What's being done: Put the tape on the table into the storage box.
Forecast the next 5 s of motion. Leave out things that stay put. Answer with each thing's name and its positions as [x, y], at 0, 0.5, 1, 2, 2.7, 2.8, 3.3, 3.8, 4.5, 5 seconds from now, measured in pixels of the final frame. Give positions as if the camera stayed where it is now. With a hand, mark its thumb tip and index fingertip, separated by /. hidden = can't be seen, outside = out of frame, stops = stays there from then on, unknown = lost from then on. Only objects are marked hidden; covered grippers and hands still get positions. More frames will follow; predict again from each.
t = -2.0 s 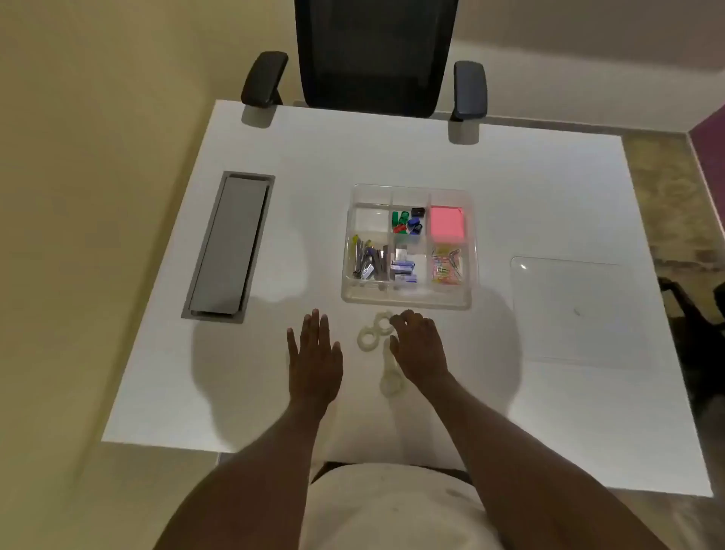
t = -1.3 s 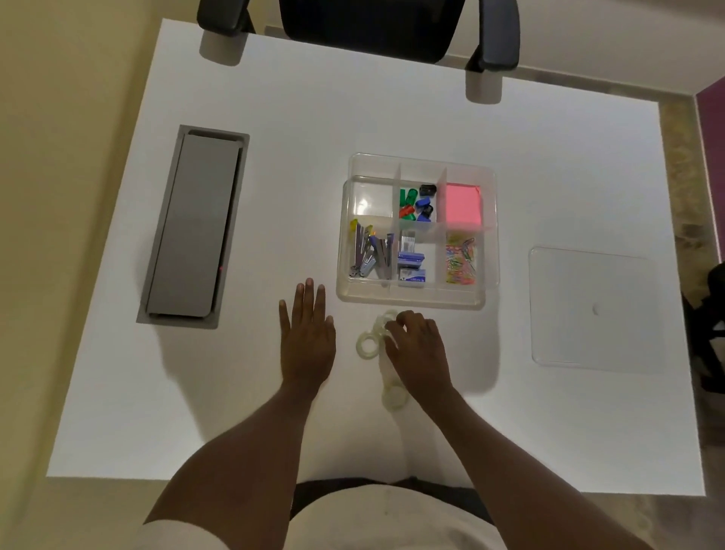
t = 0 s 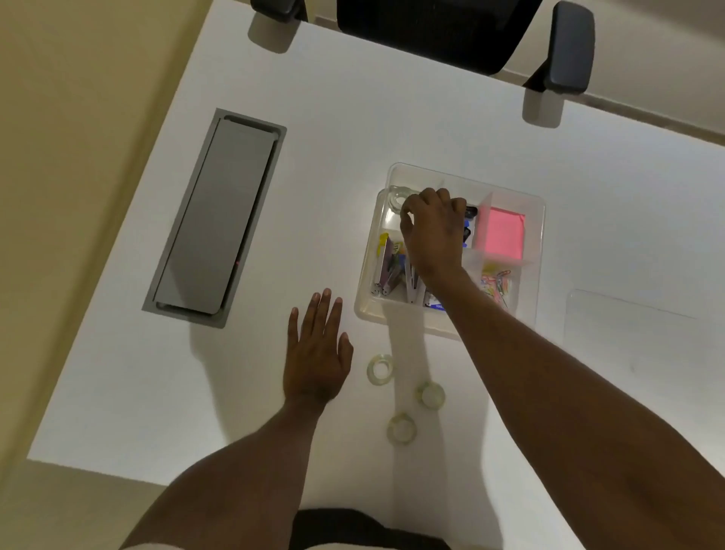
clear tape roll: [431, 396] [430, 396] [430, 396] [398, 209] stops
clear tape roll: [401, 429] [401, 429] [401, 429] [401, 429] [401, 429] [401, 429] [401, 429] [399, 428] [414, 297] [422, 206]
left hand: [343, 333]/[334, 297] [342, 333]/[334, 298] [342, 334]/[333, 298] [341, 331]/[333, 296] [336, 321]/[328, 287] [333, 316]/[324, 282] [343, 333]/[334, 298] stops
right hand: [414, 216]/[412, 215] [406, 355]/[412, 343] [422, 405]/[437, 382] [394, 211]/[415, 191] [398, 224]/[402, 223] [391, 239]/[397, 239] [403, 372]/[410, 366] [388, 445]/[405, 415] [404, 309]/[421, 279] [436, 215]/[430, 192]

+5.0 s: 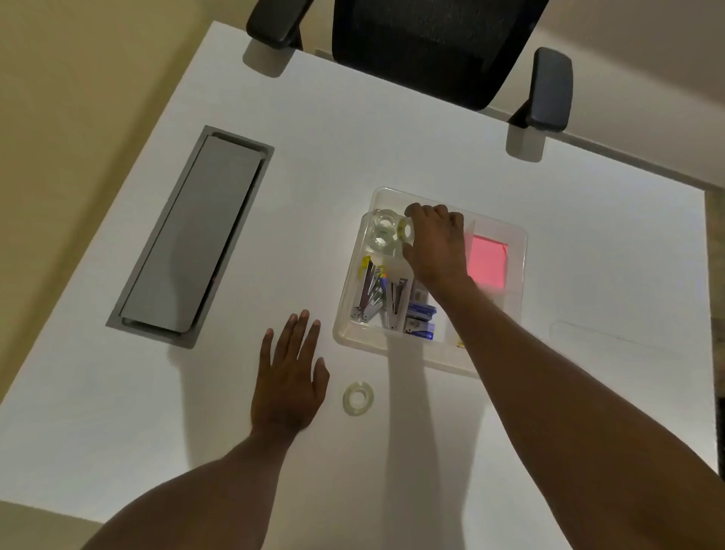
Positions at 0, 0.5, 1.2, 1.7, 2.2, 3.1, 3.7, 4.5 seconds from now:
clear tape roll: [358, 398] [358, 398] [358, 398] [360, 399] [354, 396] [405, 234] stops
right hand: [418, 241]/[413, 218] [414, 234]/[406, 220] [384, 303]/[385, 299] [348, 403]/[374, 371] [338, 409]/[364, 377] [389, 240]/[410, 221] [396, 232]/[413, 218] [403, 237]/[406, 218]

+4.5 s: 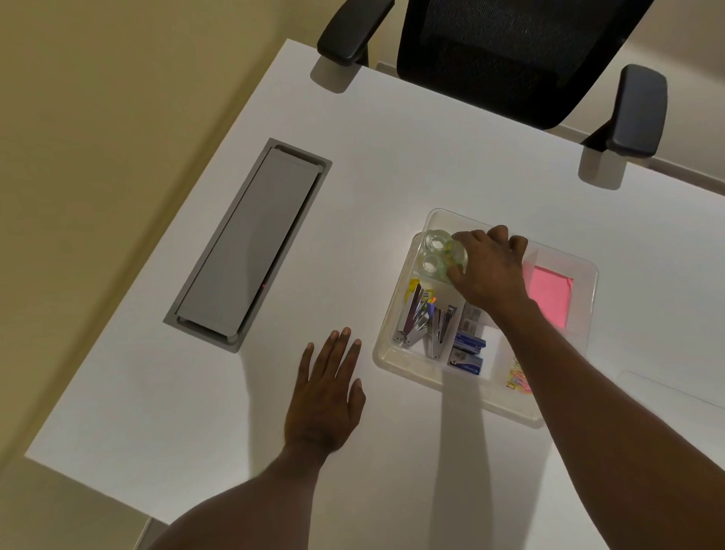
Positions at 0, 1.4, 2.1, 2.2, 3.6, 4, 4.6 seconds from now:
clear tape roll: [454, 257] [445, 263] [438, 265] [438, 265] [445, 269] [444, 266] [458, 253]
right hand: [456, 263]/[461, 242] [468, 258]/[454, 240] [452, 277]/[428, 245] [449, 276]/[428, 247] [461, 276]/[435, 263] [464, 274]/[439, 261] [454, 254]/[467, 234]

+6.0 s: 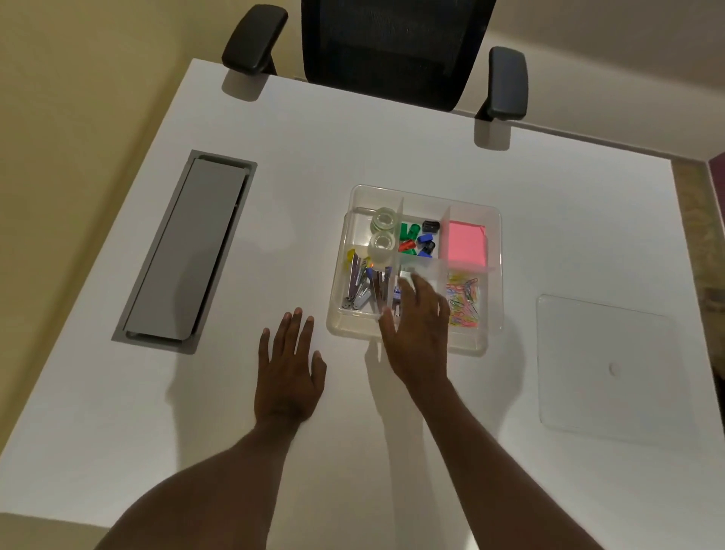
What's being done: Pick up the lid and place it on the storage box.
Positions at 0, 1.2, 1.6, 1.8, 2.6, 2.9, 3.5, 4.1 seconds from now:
clear plastic lid: [615, 370] [615, 370] [615, 370] [615, 370] [608, 378] [612, 377] [578, 232] [470, 215]
left hand: [316, 353]/[307, 319] [378, 420]/[360, 383] [495, 413]/[473, 378] [548, 407]/[524, 376] [555, 367]/[537, 360] [546, 361]/[549, 349] [487, 205]/[475, 200] [344, 198]/[360, 202]
right hand: [388, 316]/[402, 291] [446, 456]/[447, 417] [564, 424]/[563, 401] [627, 420]/[627, 400] [686, 398]/[703, 391] [703, 386]/[709, 385] outside/[708, 271] [641, 195]/[600, 221]

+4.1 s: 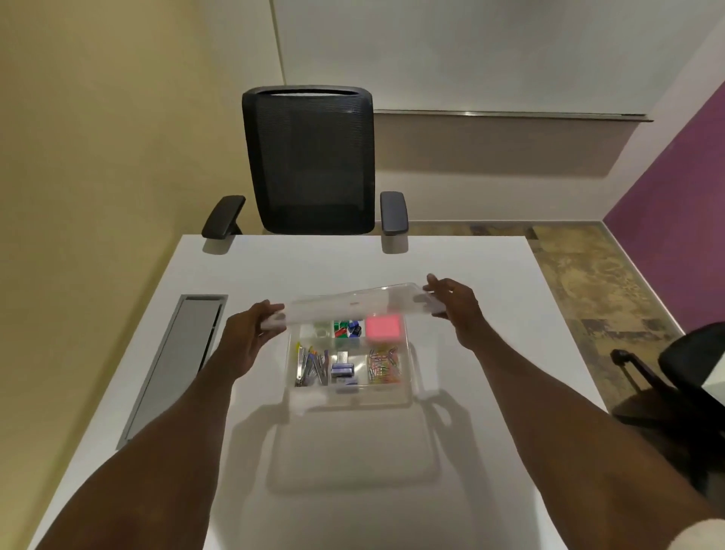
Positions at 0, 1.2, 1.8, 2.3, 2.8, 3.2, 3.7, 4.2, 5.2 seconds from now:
clear plastic lid: [353, 304] [347, 336] [347, 334] [348, 336] [348, 338] [347, 336] [347, 340] stops
left hand: [270, 309]/[281, 309] [291, 340]/[288, 340] [306, 319]/[288, 300] [314, 318]/[298, 296] [322, 325]/[302, 297] [326, 350]/[312, 326] [326, 378]/[315, 352] [312, 390]/[295, 364] [314, 405]/[295, 376]
right hand: [431, 276]/[425, 293] [404, 334]/[408, 332] [386, 314]/[399, 296] [384, 313]/[388, 287] [393, 317]/[393, 294] [401, 362]/[402, 339] [410, 416]/[408, 381] [407, 412]/[407, 380] [398, 417]/[400, 382]

